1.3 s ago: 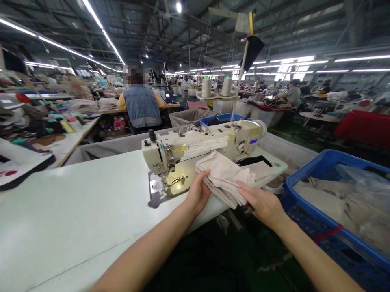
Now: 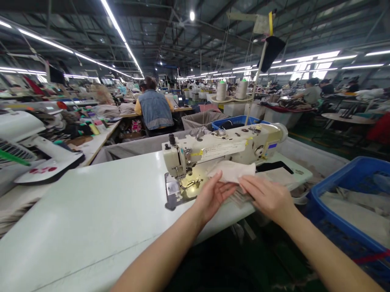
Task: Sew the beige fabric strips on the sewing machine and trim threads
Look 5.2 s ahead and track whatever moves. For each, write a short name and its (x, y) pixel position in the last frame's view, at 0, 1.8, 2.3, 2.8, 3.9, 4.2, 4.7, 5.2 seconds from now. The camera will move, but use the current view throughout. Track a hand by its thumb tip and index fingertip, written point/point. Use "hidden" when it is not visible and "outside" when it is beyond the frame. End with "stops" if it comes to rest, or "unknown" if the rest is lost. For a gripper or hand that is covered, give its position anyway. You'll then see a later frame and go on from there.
beige fabric strip: (233, 171) (188, 224) (177, 222) (174, 217) (174, 214) (174, 213) (171, 204) (170, 197)
thread snips: hidden (231, 213) (215, 229) (205, 248) (199, 249) (198, 245) (200, 249) (196, 232)
left hand: (224, 173)/(229, 174) (167, 202)/(168, 207) (179, 190)/(174, 194) (177, 188)/(177, 191) (177, 186)/(175, 190) (175, 183)/(175, 185) (182, 245)/(192, 230) (184, 232)/(189, 223)
right hand: (247, 190)/(237, 184) (222, 205)/(222, 217) (202, 223)/(204, 228) (205, 236)/(192, 235) (200, 234)/(192, 237) (202, 235)/(192, 235) (203, 238)/(190, 230) (199, 227)/(187, 223)

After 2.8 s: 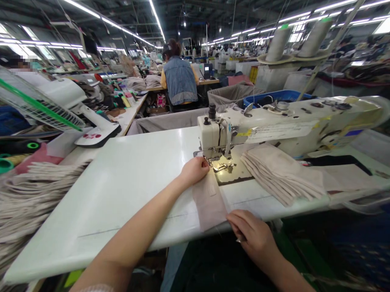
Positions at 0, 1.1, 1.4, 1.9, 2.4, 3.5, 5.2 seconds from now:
beige fabric strip: (209, 200) (208, 196) (208, 195) (207, 186) (205, 178) (200, 162) (193, 150)
thread snips: (241, 238) (233, 235) (231, 229) (233, 234) (228, 216) (289, 174) hidden
left hand: (206, 167)/(205, 170) (205, 165)/(203, 168) (204, 162)/(203, 163) (214, 226)/(224, 214) (216, 214)/(221, 205) (211, 191)/(216, 183) (208, 174)/(211, 166)
right hand: (240, 224)/(225, 220) (234, 220)/(225, 221) (235, 221)/(224, 218) (236, 224)/(222, 213) (232, 212)/(218, 205) (281, 170)/(284, 174) unknown

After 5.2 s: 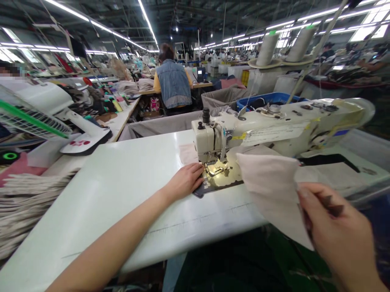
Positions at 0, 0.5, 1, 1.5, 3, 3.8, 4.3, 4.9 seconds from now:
beige fabric strip: (188, 156) (144, 174) stops
beige fabric strip: hidden (209, 199) (210, 202) (211, 211) (205, 203) (202, 190) (200, 180) (195, 170)
thread snips: hidden (230, 242) (256, 212) (246, 241) (230, 237) (230, 230) (224, 214) (293, 180)
left hand: (205, 179)/(207, 170) (203, 178)/(203, 194) (199, 172)/(196, 177) (204, 175)/(204, 179) (192, 166)/(190, 167) (212, 231)/(222, 220) (213, 218)/(219, 208) (210, 202)/(215, 195)

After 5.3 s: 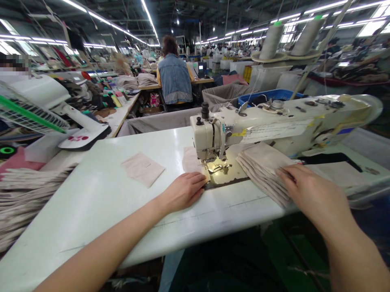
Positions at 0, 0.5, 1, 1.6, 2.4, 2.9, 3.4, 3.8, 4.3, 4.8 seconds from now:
beige fabric strip: (191, 162) (190, 155) (188, 151) (182, 152) (152, 167) stops
beige fabric strip: hidden (278, 156) (314, 173) (245, 194) (222, 234) (212, 211) (205, 207) (203, 203) (203, 202) (203, 200)
thread snips: (296, 176) (299, 173) (294, 192) (284, 223) (265, 214) (263, 219) (237, 237) (226, 231) stops
left hand: (204, 190)/(210, 184) (203, 180)/(208, 176) (202, 175)/(207, 171) (198, 174)/(200, 168) (226, 219)/(217, 223) (197, 177)/(195, 183) (201, 171)/(200, 174) (200, 169)/(199, 172) (200, 168)/(199, 171) (197, 166)/(195, 166)
right hand: (281, 173)/(282, 175) (293, 168)/(291, 165) (344, 179)/(337, 172) (267, 206)/(263, 204) (235, 210)/(235, 205) (246, 218)/(250, 225) (229, 230)/(223, 231) (235, 231)/(220, 228) (231, 232)/(219, 229) (232, 230)/(217, 225)

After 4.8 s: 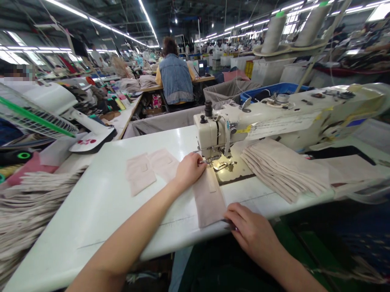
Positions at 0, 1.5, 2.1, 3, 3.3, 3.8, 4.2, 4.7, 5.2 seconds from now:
beige fabric strip: (209, 197) (203, 172) (199, 164) (194, 153) (193, 150) (191, 148) (175, 150) (171, 159) (171, 159)
beige fabric strip: hidden hidden hidden hidden hidden (282, 146) (302, 157) (245, 214) (229, 234)
thread snips: (233, 225) (224, 206) (222, 198) (288, 182) (292, 173) (303, 166) (362, 181) (279, 201) (266, 212)
left hand: (202, 164)/(200, 164) (215, 208)/(222, 201) (212, 193)/(218, 189) (206, 175)/(212, 173) (205, 171)/(212, 170) (204, 169)/(210, 166) (194, 169)/(195, 166) (216, 184)/(230, 175) (236, 218)/(230, 225)
right hand: (239, 226)/(224, 222) (234, 207)/(216, 198) (232, 198)/(215, 188) (285, 179)/(275, 169) (286, 169)/(281, 161) (297, 161)/(292, 156) (346, 167)/(337, 161) (261, 194)/(259, 202) (246, 211)/(248, 198)

